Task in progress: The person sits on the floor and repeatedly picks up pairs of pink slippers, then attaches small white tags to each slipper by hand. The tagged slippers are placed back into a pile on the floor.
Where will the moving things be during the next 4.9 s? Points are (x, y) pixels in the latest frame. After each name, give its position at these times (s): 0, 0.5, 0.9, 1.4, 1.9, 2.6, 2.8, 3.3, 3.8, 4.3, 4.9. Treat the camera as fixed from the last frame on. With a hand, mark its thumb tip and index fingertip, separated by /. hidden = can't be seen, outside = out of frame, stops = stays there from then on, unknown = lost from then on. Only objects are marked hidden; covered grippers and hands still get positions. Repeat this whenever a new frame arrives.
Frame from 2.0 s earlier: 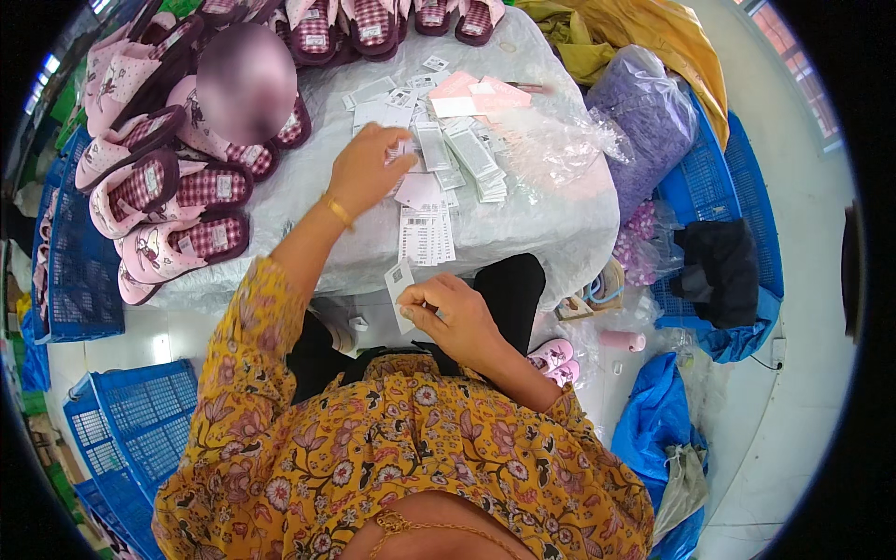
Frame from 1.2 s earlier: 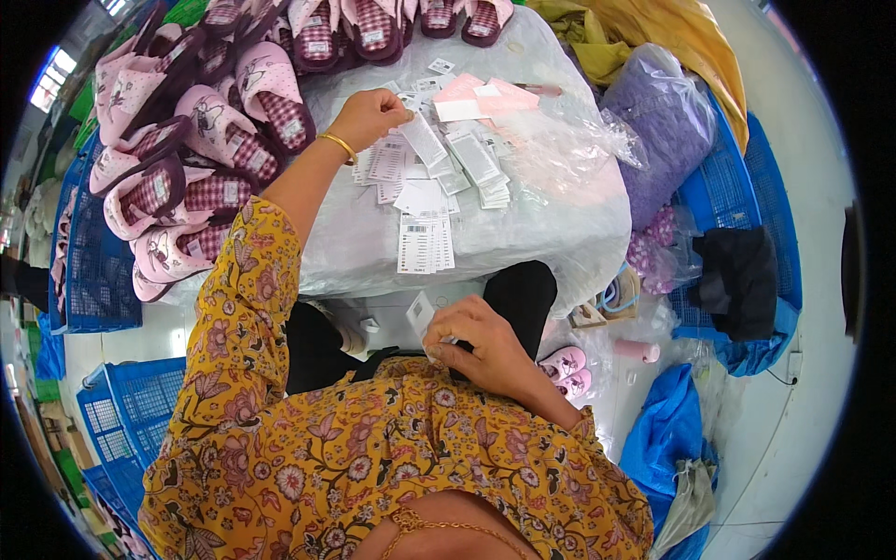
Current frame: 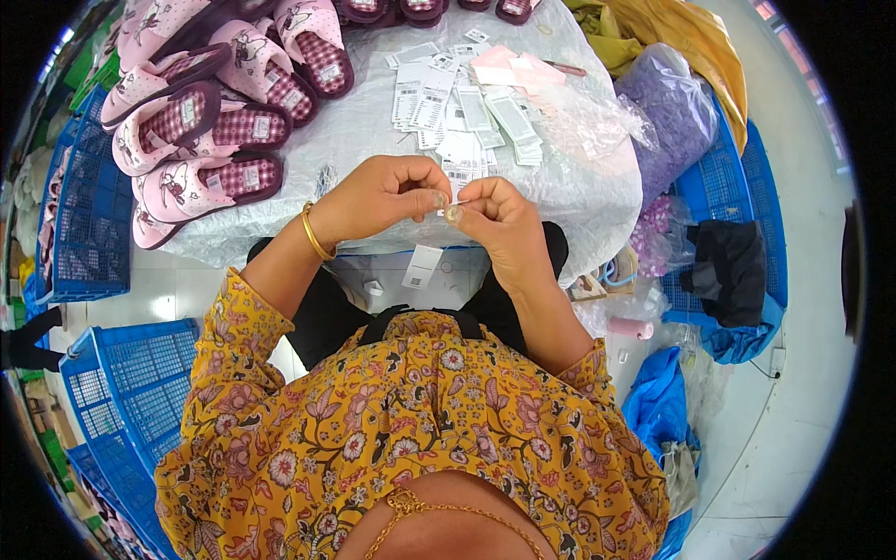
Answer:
white QR-code tag bunch on a string: (421, 266) (426, 260) (468, 270) (455, 254) (451, 248) (428, 263) (411, 260) (413, 268) (402, 278) (419, 261) (447, 259)
white printed tag: (449, 207) (437, 252) hidden hidden hidden hidden hidden hidden hidden hidden hidden
white barcode tag: (461, 147) (461, 147) (459, 149) (459, 167) (466, 187) (451, 228) hidden hidden hidden hidden hidden
pair of pink slippers: (164, 106) (164, 106) (164, 106) (164, 106) (164, 106) (164, 106) (164, 106) (169, 105) (157, 114) (270, 176) (371, 173)
left hand: (438, 201)/(443, 201) (441, 220)/(442, 215) (429, 153)/(447, 146) (430, 163)/(430, 157) (445, 197)/(442, 189) (441, 221)/(436, 217) (414, 203)/(411, 192) (153, 106)/(161, 73) (129, 112)/(134, 95) (229, 144)/(242, 123) (377, 162)/(376, 154)
right hand: (449, 214)/(456, 199) (450, 239)/(450, 229) (470, 236)/(468, 228) (475, 210)/(481, 191) (460, 199)/(468, 183) (451, 232)/(457, 218) (446, 227)/(447, 218) (433, 226)/(432, 217) (436, 229)/(436, 218) (436, 236)/(434, 225) (450, 240)/(448, 232)

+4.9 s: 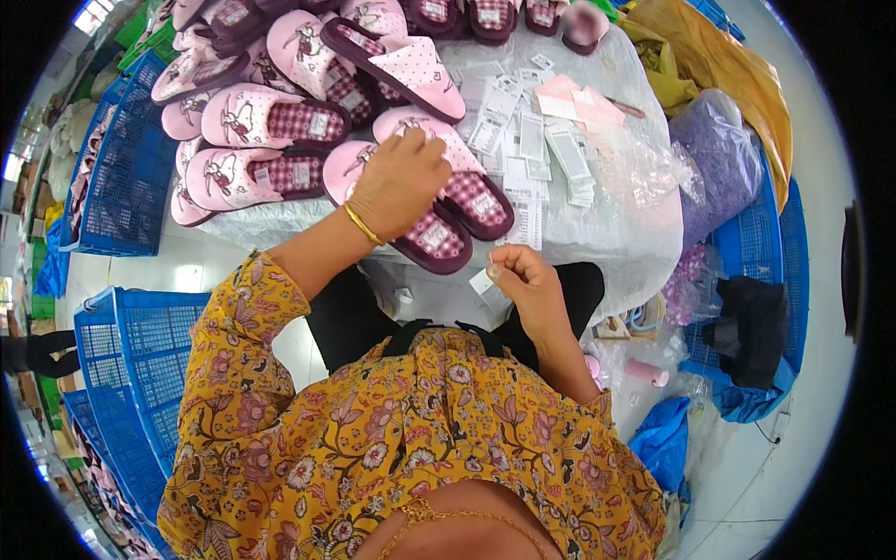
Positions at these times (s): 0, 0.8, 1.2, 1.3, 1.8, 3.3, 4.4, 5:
white QR-code tag bunch on a string: (486, 287) (487, 256) (476, 269) (472, 270) (469, 271) (470, 269) hidden hidden
left hand: (432, 181)/(432, 172) (407, 172)/(423, 153) (438, 183)/(439, 177) (437, 182)/(434, 180) (431, 185)/(438, 181) (435, 156)/(438, 149) (405, 202)/(415, 191) (411, 197)/(418, 188)
right hand: (492, 269)/(491, 260) (480, 225)/(480, 216) (464, 202)/(465, 188) (462, 202)/(466, 185) (460, 204)/(466, 182) (453, 177)/(452, 166) (442, 215)/(438, 189) (439, 207)/(437, 191)

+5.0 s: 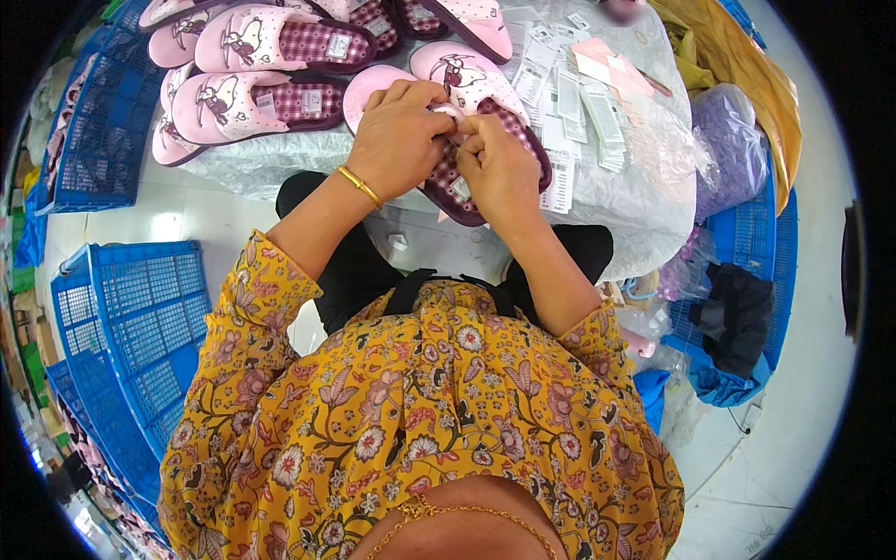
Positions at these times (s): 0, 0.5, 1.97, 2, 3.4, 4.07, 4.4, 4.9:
white QR-code tag bunch on a string: hidden hidden (536, 198) (535, 189) (529, 193) (526, 177) (523, 185) (523, 190)
left hand: (438, 137)/(446, 128) (435, 131)/(444, 119) (440, 122)/(443, 112) (441, 121)/(444, 111) (480, 149)/(482, 148) (494, 150)/(498, 146) (499, 153)/(489, 145) (500, 157)/(486, 148)
right hand: (468, 151)/(469, 133) (474, 153)/(480, 126) (543, 199)/(543, 162) (543, 187)/(541, 148) (528, 158)/(536, 158) (531, 155)/(532, 145) (522, 158)/(525, 148) (521, 160)/(523, 152)

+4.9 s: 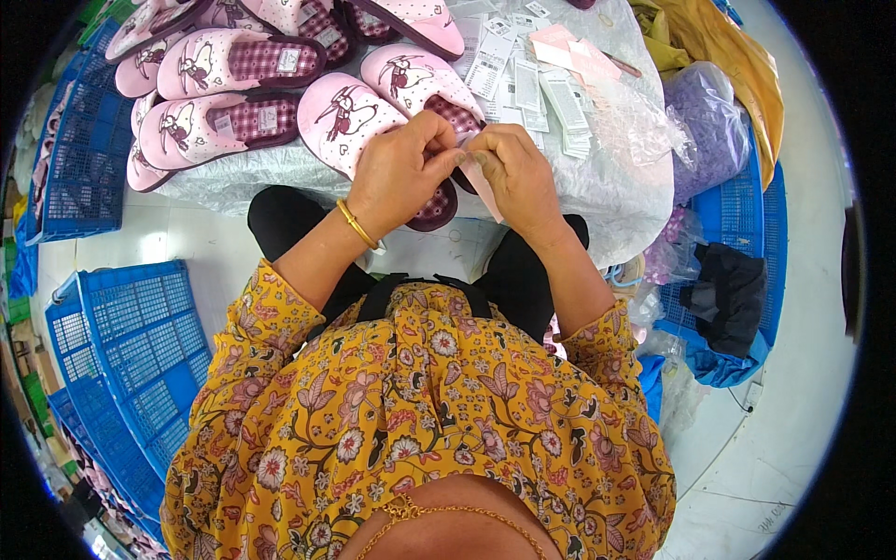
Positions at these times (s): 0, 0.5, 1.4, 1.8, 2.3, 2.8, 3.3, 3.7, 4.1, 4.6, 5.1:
white QR-code tag bunch on a string: (482, 186) (481, 187) (478, 189) (475, 183) (454, 11) outside hidden hidden hidden hidden hidden
pair of pink slippers: (392, 126) (392, 126) (392, 126) (392, 126) (401, 132) (472, 138) hidden hidden hidden hidden hidden
pink slipper with checked insole: (410, 21) (410, 21) (410, 21) (410, 21) (410, 21) (410, 21) (410, 21) (408, 15) (444, 29) (467, 106) (426, 72)
pink slipper with checked insole: hidden hidden hidden hidden hidden hidden hidden hidden outside (387, 111) (418, 153)
left hand: (455, 154)/(440, 147) (456, 157)/(443, 150) (433, 158)/(429, 150) (343, 141)/(336, 136) (336, 136)/(329, 135) (353, 133)/(345, 134) (293, 106)/(282, 96) unknown
right hand: (478, 156)/(479, 147) (475, 158)/(475, 148) (464, 162)/(468, 151) (461, 136)/(471, 108) (425, 127)/(415, 92) (541, 112)/(534, 78) outside (443, 15)/(421, 0) (444, 14)/(464, 8) (445, 101)/(450, 88) (573, 80)/(577, 70)

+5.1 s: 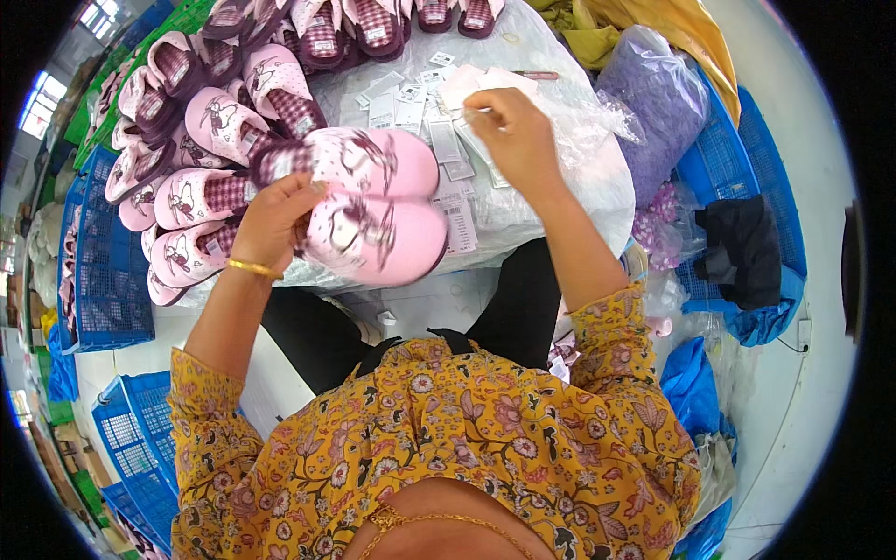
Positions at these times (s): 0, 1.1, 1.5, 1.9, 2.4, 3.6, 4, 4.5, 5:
pink slipper with checked insole: (353, 162) (379, 178) stops
pink slipper with checked insole: (357, 235) (327, 195) (341, 211) stops
pink card tag: hidden (488, 94) (482, 94) (461, 69) (431, 73) (520, 151) (567, 154) (561, 154) (530, 254)
left hand: (327, 185)/(333, 184) (350, 249)/(350, 230) (352, 251)/(355, 234) (356, 252)/(362, 239) (398, 70)/(386, 65) (527, 134)/(520, 140) (574, 144)/(572, 148) (567, 143)/(564, 146) (531, 231)/(540, 232)
right hand: (470, 121)/(471, 110) (499, 112)/(498, 83) (491, 112)/(483, 84) (478, 67)/(477, 57) (454, 63)/(451, 50) (554, 210)/(563, 198) (550, 207)/(558, 205) (537, 286)/(537, 287) (548, 270)/(550, 268)

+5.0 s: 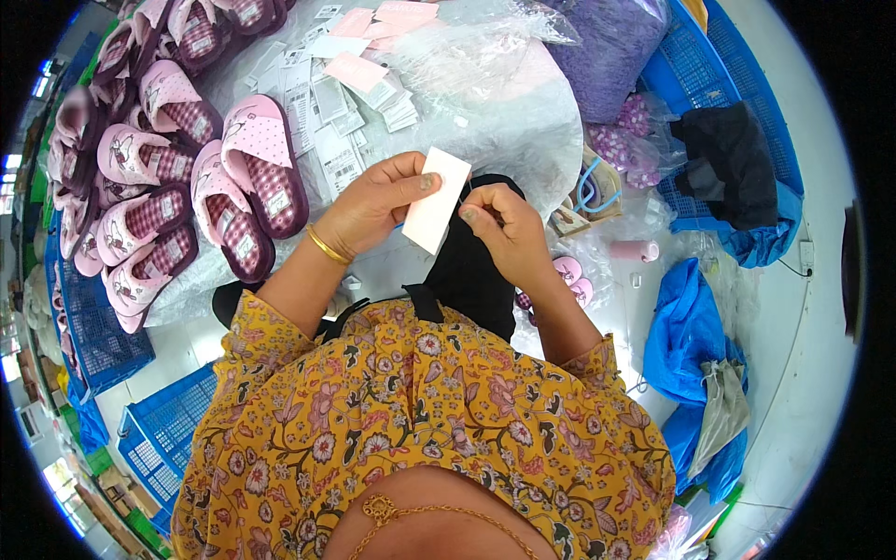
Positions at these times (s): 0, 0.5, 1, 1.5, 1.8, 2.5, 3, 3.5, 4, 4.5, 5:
pink card tag: (437, 199) (428, 248) (417, 255) (414, 226) (402, 185) (408, 185) (405, 248) (403, 281) (408, 264) (413, 247) hidden
thin plastic tag string: (461, 200) (436, 203) (449, 201) (437, 277) (428, 277) (430, 278) (437, 279) (440, 295) (406, 239) (421, 234) (416, 234)
left hand: (430, 173)/(446, 171) (426, 239)/(424, 242) (419, 251)/(415, 252) (412, 213)/(414, 208) (388, 172)/(395, 172) (395, 181)/(395, 183) (383, 217)/(407, 239) (415, 250)/(407, 248) (396, 245)/(388, 234) (362, 217)/(360, 192) (339, 203)/(341, 192)
right hand: (466, 212)/(470, 209) (452, 220)/(442, 202) (473, 188)/(469, 178) (439, 234)/(447, 194) (420, 246)/(423, 213) (426, 238)/(423, 222) (438, 240)/(435, 232) (429, 258)/(428, 245) (413, 243)/(412, 229) (419, 228)/(419, 221) (416, 227)/(416, 221)

